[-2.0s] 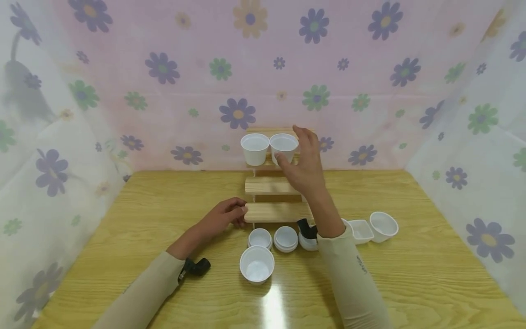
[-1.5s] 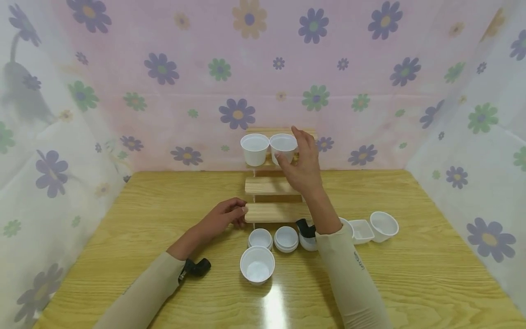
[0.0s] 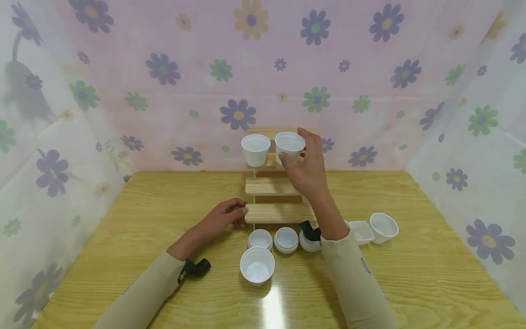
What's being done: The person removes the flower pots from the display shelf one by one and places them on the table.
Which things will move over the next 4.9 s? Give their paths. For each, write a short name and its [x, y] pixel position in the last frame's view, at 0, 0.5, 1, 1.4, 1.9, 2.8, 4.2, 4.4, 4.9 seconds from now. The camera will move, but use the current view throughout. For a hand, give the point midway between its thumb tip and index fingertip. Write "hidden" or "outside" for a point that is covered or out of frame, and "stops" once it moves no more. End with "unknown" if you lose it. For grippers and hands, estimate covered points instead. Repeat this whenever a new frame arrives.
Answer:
white round plastic flower pot: [289, 146] [290, 150] [291, 156] [291, 163] [290, 177] [293, 196] [293, 229] [293, 234] [293, 248]
right hand: [284, 142] [285, 145] [283, 152] [283, 161] [283, 174] [285, 195] [285, 229] [284, 233] [283, 247]

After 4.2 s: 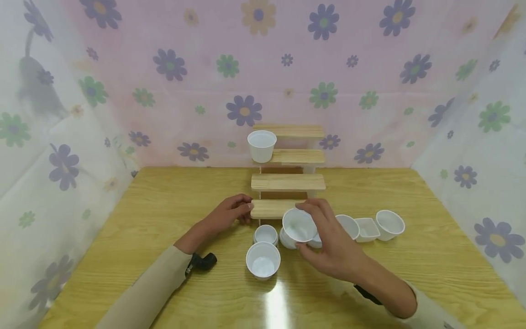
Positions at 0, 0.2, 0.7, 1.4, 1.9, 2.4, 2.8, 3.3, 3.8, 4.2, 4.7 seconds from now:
white round plastic flower pot: [299, 226] [299, 231] [299, 245] [300, 257] [299, 260] stops
right hand: [292, 226] [290, 229] [289, 243] [290, 257] [289, 261] [288, 262] [286, 262] [282, 252] [282, 231] [282, 215] [282, 200]

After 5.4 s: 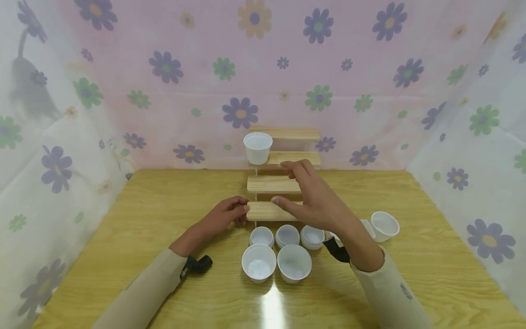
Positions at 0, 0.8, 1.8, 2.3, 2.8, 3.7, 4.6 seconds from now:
right hand: [272, 183] [265, 167] [262, 148] [258, 145] [252, 145] [253, 146] [260, 140]

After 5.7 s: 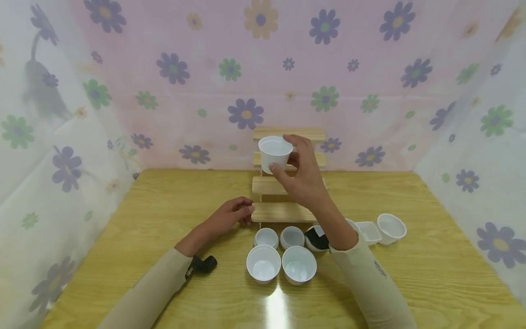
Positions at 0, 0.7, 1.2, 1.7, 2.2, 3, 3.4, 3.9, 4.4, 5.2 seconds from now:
white round plastic flower pot: [275, 153] [288, 162] [297, 171] [304, 175] [308, 187] [315, 203] [321, 219] [329, 233] [334, 244] [337, 256]
right hand: [271, 152] [283, 162] [293, 169] [299, 176] [304, 185] [305, 204] [312, 220] [321, 235] [323, 245] [328, 257]

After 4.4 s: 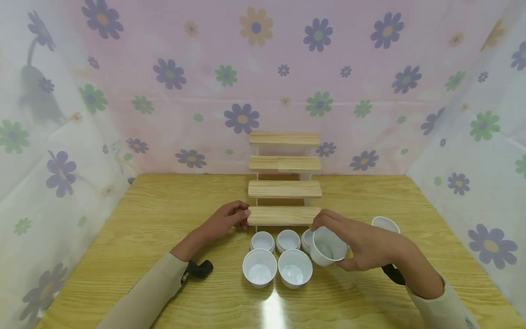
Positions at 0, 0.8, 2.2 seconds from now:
white round plastic flower pot: [329, 246] [332, 258] [328, 265]
right hand: [319, 248] [323, 259] [317, 269]

